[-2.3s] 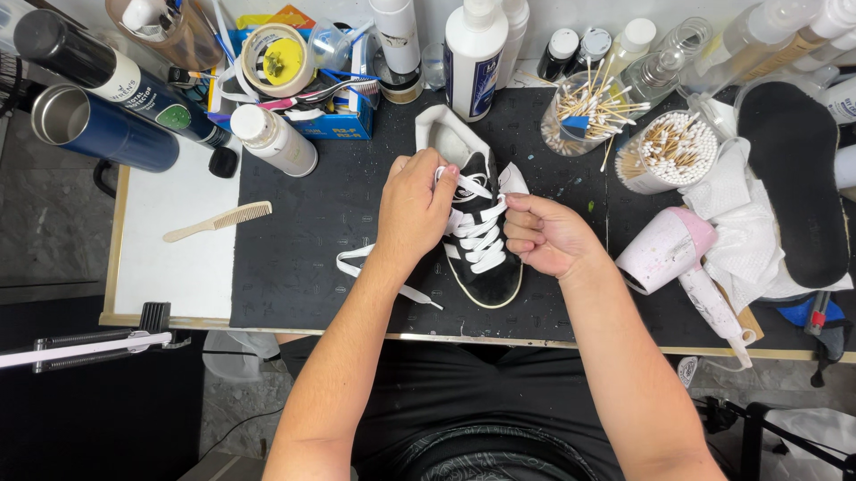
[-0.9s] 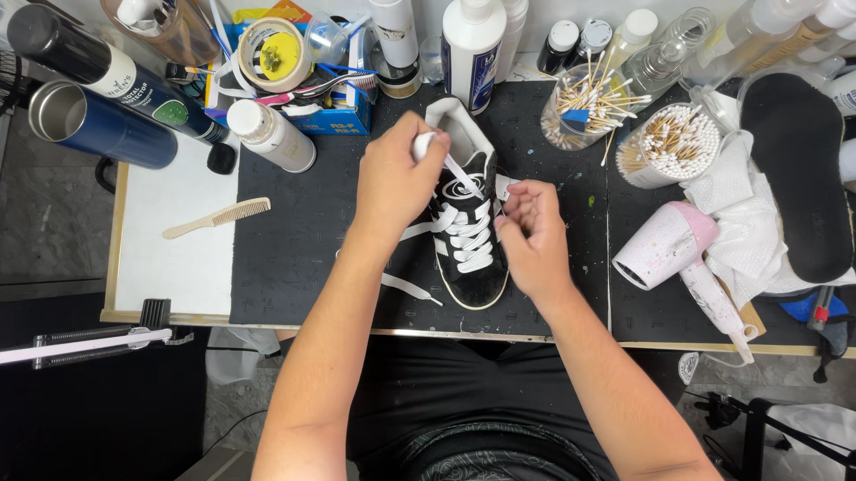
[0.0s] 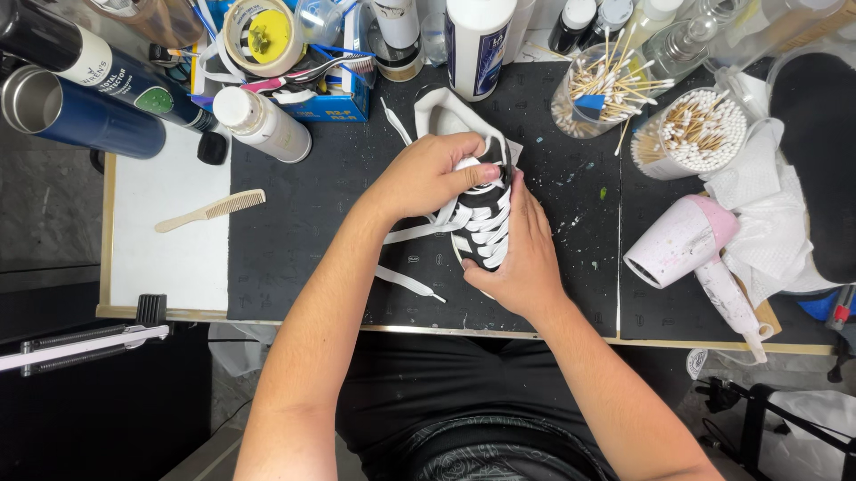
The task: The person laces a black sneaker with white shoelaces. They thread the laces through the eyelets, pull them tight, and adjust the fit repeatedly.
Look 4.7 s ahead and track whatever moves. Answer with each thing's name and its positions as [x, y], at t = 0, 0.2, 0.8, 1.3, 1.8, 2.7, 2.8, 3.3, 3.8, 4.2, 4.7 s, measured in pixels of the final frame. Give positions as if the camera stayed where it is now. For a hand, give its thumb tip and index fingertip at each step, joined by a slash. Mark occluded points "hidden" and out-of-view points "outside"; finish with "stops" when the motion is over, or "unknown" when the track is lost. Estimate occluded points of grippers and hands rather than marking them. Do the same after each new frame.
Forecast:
white shoelace: [481, 216] [480, 216] [478, 216] [485, 218] [486, 219] [472, 221] [471, 219] [472, 215] [484, 220] [480, 216] [467, 227]
left hand: [495, 172]/[470, 173] [483, 177]/[466, 171] [457, 189]/[449, 172] [469, 225]/[456, 219] [476, 203]/[469, 183] [489, 153]/[481, 163] [483, 154]/[478, 163] [447, 192]/[456, 162] [489, 205]/[470, 199] [470, 218]/[460, 214] [482, 188]/[466, 202]
right hand: [467, 266]/[523, 171] [468, 264]/[523, 173] [461, 260]/[521, 185] [454, 260]/[519, 189] [455, 261]/[517, 190] [458, 260]/[514, 192] [457, 256]/[514, 189] [440, 251]/[469, 230] [489, 232]/[521, 207] [441, 262]/[472, 237] [467, 238]/[482, 236]

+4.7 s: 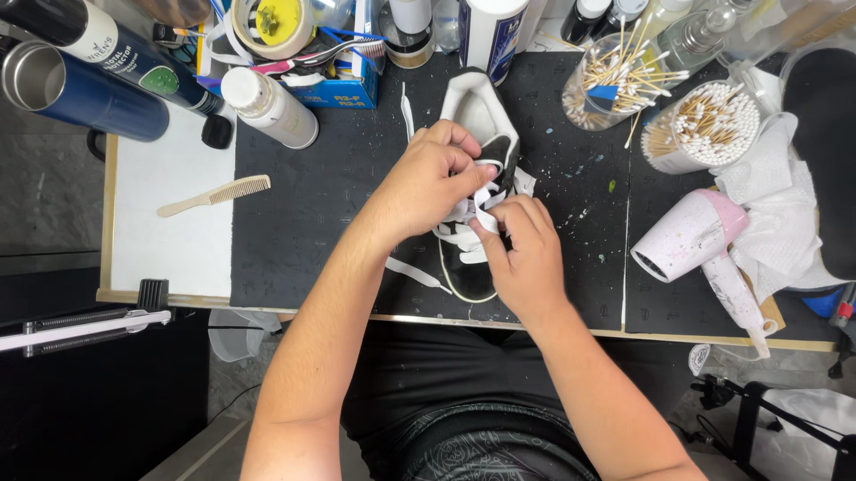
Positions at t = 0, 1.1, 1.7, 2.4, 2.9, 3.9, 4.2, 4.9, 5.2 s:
white shoelace: [475, 214] [499, 223] [500, 223] [478, 210] [467, 212] [482, 211] [482, 210] [462, 223] [455, 227]
left hand: [491, 174]/[474, 189] [483, 208]/[478, 193] [497, 204]/[489, 204] [395, 145]/[393, 183] [353, 154]/[372, 175] [323, 207]/[323, 219] [322, 230]/[316, 237] [342, 204]/[336, 199] [410, 220]/[396, 210]
right hand: [475, 225]/[490, 223] [519, 208]/[509, 166] [520, 186]/[511, 174] [508, 190]/[522, 167] [487, 215]/[490, 212] [678, 134]/[677, 113] [642, 149]/[668, 125] [488, 230]/[472, 218] [474, 239]/[471, 217]

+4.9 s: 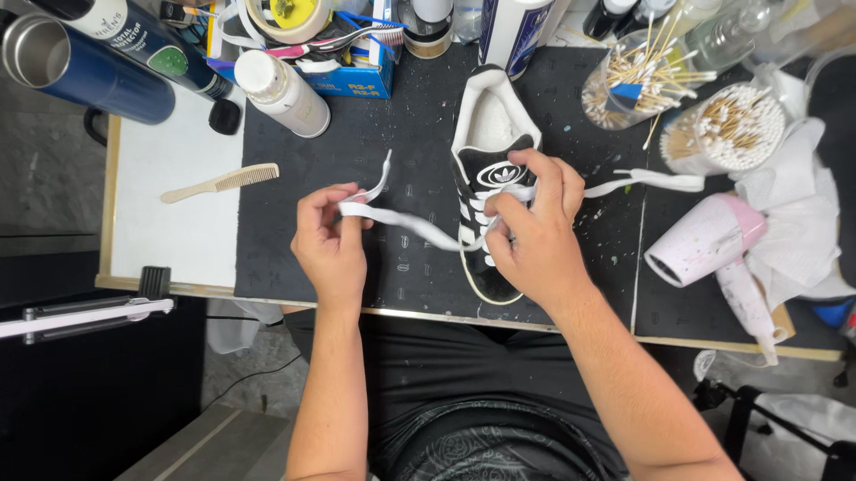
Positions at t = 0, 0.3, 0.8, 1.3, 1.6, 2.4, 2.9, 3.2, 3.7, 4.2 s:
black sneaker with white stripes: [495, 184] [493, 186] [493, 180] [490, 185] [491, 185] [492, 189] [491, 189] [493, 188] [497, 195] [511, 203]
white shoelace: [479, 220] [473, 225] [454, 243] [460, 235] [462, 234] [474, 229] [472, 230] [472, 228] [487, 213] hidden
left hand: [355, 198]/[349, 192] [426, 216]/[412, 206] [460, 245]/[443, 213] [442, 197]/[437, 191] [441, 194]/[429, 194] [441, 196]/[428, 197] [458, 197]/[466, 171] [461, 191]/[456, 173] [459, 196]/[461, 174] [481, 204]/[482, 179]
right hand: [505, 229]/[490, 216] [492, 238]/[491, 216] [460, 217]/[455, 205] [482, 195]/[480, 185] [479, 196]/[475, 186] [475, 199]/[474, 187] [478, 198]/[475, 185] [475, 192]/[475, 180] [629, 130]/[641, 132] unknown

